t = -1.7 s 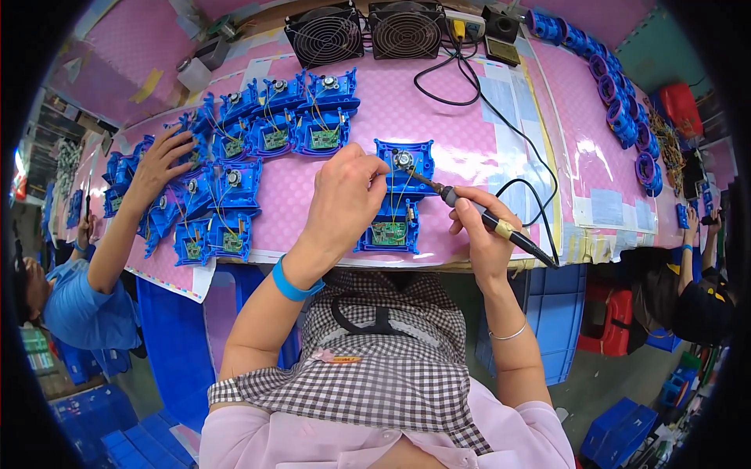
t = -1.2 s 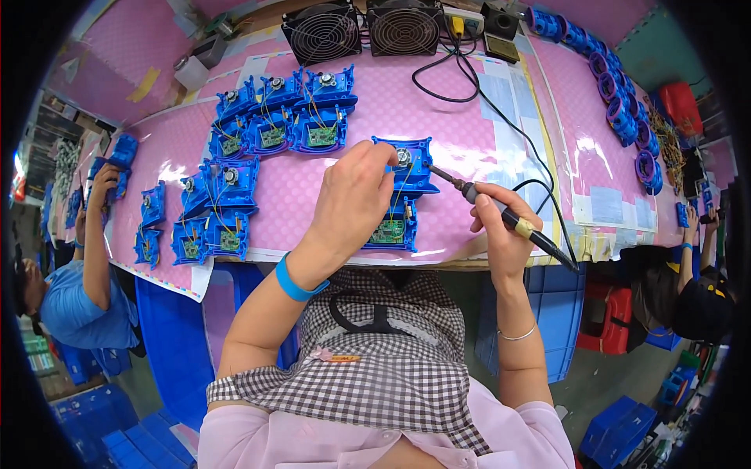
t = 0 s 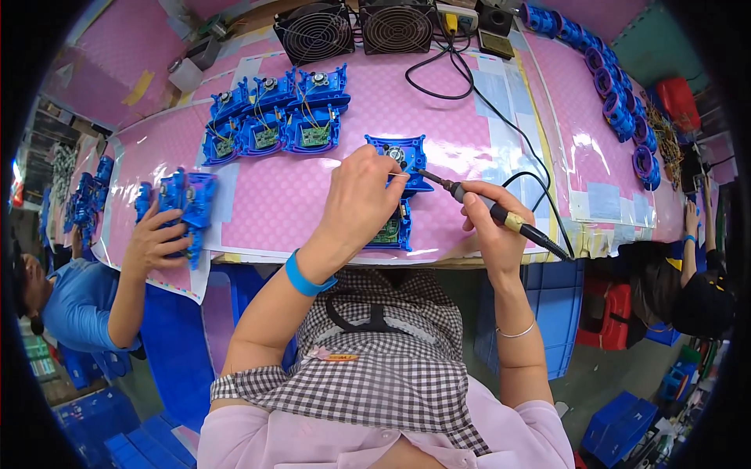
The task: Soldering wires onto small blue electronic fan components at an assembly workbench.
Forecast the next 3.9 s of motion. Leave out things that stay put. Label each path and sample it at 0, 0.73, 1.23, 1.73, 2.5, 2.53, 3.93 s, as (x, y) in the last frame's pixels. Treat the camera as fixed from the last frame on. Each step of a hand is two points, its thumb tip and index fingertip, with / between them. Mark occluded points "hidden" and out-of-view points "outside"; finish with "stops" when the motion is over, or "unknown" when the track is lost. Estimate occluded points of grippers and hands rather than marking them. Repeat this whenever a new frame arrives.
soldering iron: (490, 209) (487, 210) (471, 206) (486, 211) (493, 208) (493, 209) (497, 213)
left hand: (399, 176)/(391, 173) (381, 175)/(378, 168) (381, 176)/(380, 168) (384, 176)/(381, 171) (385, 166)/(378, 159) (386, 166)/(380, 160) (393, 176)/(394, 175)
right hand: (469, 197)/(466, 184) (467, 198)/(464, 184) (451, 197)/(449, 183) (467, 198)/(465, 182) (473, 197)/(472, 183) stops

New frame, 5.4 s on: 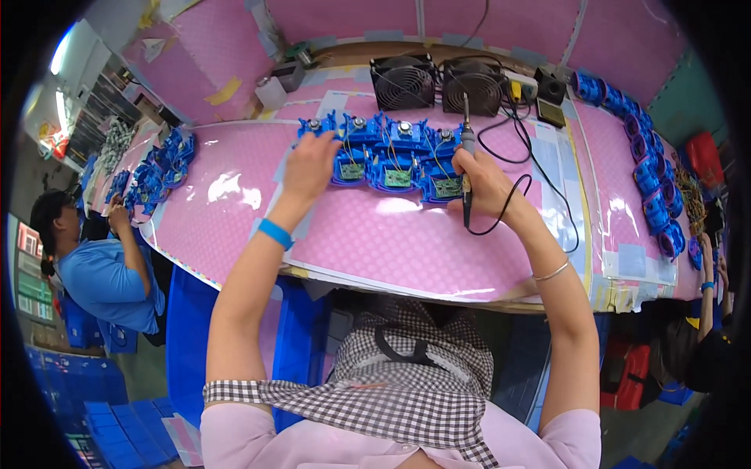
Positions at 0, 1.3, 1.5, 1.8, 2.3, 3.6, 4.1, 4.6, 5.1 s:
soldering iron: (467, 164) (666, 242) (644, 209) (653, 239) (509, 237) (535, 240) (518, 262) (513, 255) (513, 254)
blue two-part housing with circuit board: (445, 165) (278, 153) stops
blue two-part housing with circuit board: (400, 157) (250, 156) stops
blue two-part housing with circuit board: (353, 151) (227, 158) stops
blue two-part housing with circuit board: (313, 145) (209, 160) stops
blue two-part housing with circuit board: (670, 240) (670, 240) (652, 209) (656, 224) (468, 218) (450, 232) stops
left hand: (337, 142)/(332, 135) (321, 158)/(339, 140) (290, 150)/(311, 122) (180, 150)/(191, 113) (313, 123)/(325, 128) (394, 218)/(396, 224) (421, 214)/(428, 205) stops
right hand: (455, 208)/(465, 172) (656, 227)/(671, 233) (642, 206)/(651, 203) (653, 237)/(657, 233) (483, 253)/(502, 251) (510, 241)/(517, 242) (508, 253)/(501, 239) (504, 244)/(497, 232) (504, 241)/(498, 229)

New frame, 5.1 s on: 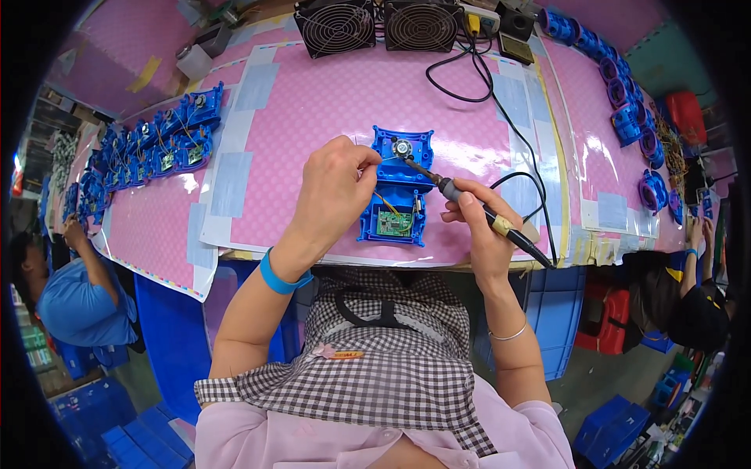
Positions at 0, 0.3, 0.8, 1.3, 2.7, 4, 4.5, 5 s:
soldering iron: (476, 209) (501, 206) (495, 202) (502, 205) hidden (507, 209) (497, 211) (482, 206)
left hand: (368, 167)/(373, 160) (381, 171)/(386, 161) (397, 164)/(402, 153) (349, 150)/(347, 140) (403, 171)/(402, 163) (399, 168)/(396, 161) (362, 169)/(355, 170) (389, 163)/(384, 159)
right hand: (464, 194)/(457, 180) (484, 194)/(481, 180) (476, 190)/(473, 177) (483, 192)/(481, 179) unknown

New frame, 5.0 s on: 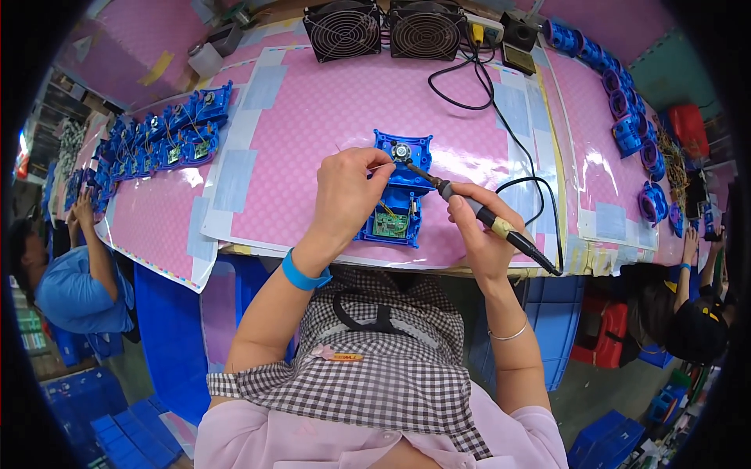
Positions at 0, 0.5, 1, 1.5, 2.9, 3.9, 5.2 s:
soldering iron: (478, 210) (478, 203) (609, 208) (619, 126) (478, 144) (453, 155) (471, 218)
blue two-part housing with circuit board: (628, 136) (628, 136) (628, 136) (627, 123) (415, 146) (403, 176) (395, 196)
left hand: (388, 165)/(384, 161) (386, 166)/(382, 159) (375, 168)/(370, 163) (384, 167)/(377, 163) (171, 187)/(187, 210) (372, 221)/(348, 230) (367, 177)/(369, 170)
right hand: (454, 198)/(455, 183) (457, 192)/(458, 176) (609, 172)/(604, 164) (608, 118)/(627, 124) (439, 133)/(459, 133) (439, 163)/(443, 161) (461, 205)/(450, 193)

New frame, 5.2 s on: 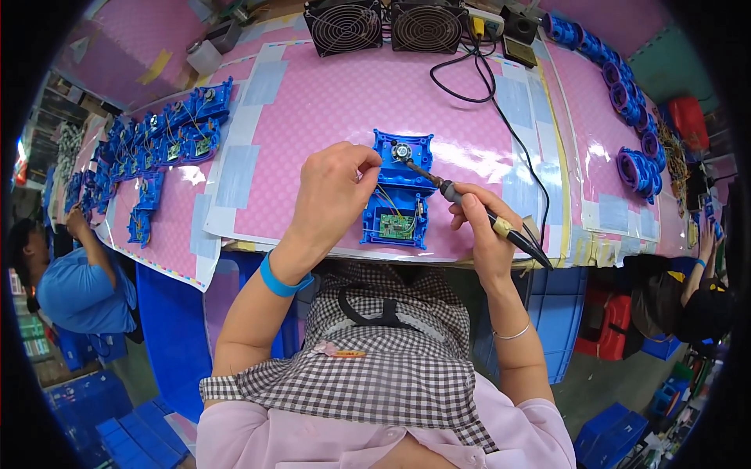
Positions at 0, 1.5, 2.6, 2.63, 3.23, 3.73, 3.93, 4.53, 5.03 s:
soldering iron: (476, 210) (503, 205) (498, 206) (498, 207) (501, 207) (495, 206) (495, 209) (504, 207) (501, 209)
left hand: (371, 170)/(374, 163) (342, 167)/(326, 157) (400, 163)/(398, 156) (399, 164)/(398, 156) (401, 173)/(399, 169) (402, 174)/(400, 167) (401, 172)/(400, 169) (403, 172)/(402, 171) (380, 164)/(370, 159)
right hand: (467, 198)/(455, 186) (486, 195)/(481, 184) (478, 197)/(474, 185) (478, 196)/(474, 185) (481, 195)/(477, 184) (474, 196)/(471, 185) (475, 199)/(471, 188) (486, 198)/(488, 183) (480, 199)/(481, 183)

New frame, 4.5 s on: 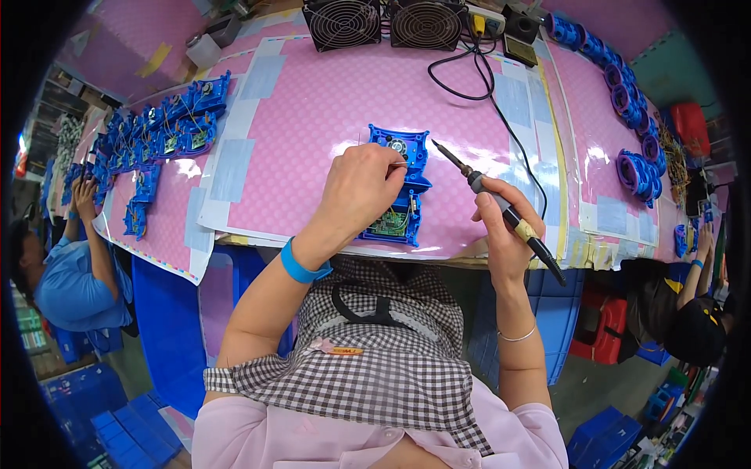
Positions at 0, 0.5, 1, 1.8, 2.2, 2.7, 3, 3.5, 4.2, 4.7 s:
soldering iron: (500, 205) (496, 208) (477, 203) (545, 201) (622, 249) (626, 179) (612, 198) (518, 205) (470, 176) (509, 210)
blue two-part housing with circuit board: (394, 185) (394, 185) (394, 185) (394, 185) (394, 185) (394, 184) (318, 171) (161, 190) (159, 202) (159, 202)
blue two-part housing with circuit board: (632, 172) (632, 172) (632, 172) (632, 172) (632, 172) (626, 157) (588, 120) (430, 170) (413, 173) (399, 184)
left hand: (398, 168)/(397, 167) (374, 160)/(365, 155) (383, 167)/(382, 160) (389, 165)/(387, 156) (370, 165)/(366, 157) (421, 198)/(395, 192) (337, 189)/(330, 182) (160, 191)/(152, 186) (375, 207)/(351, 214) (340, 157)/(357, 144)
right hand: (481, 196)/(484, 181) (475, 197)/(477, 181) (455, 193)/(454, 178) (539, 185)/(536, 168) (632, 220)/(629, 211) (623, 165)/(634, 165) (597, 150)/(609, 156) (468, 173)/(486, 165) (454, 178)/(462, 171) (511, 203)/(490, 182)

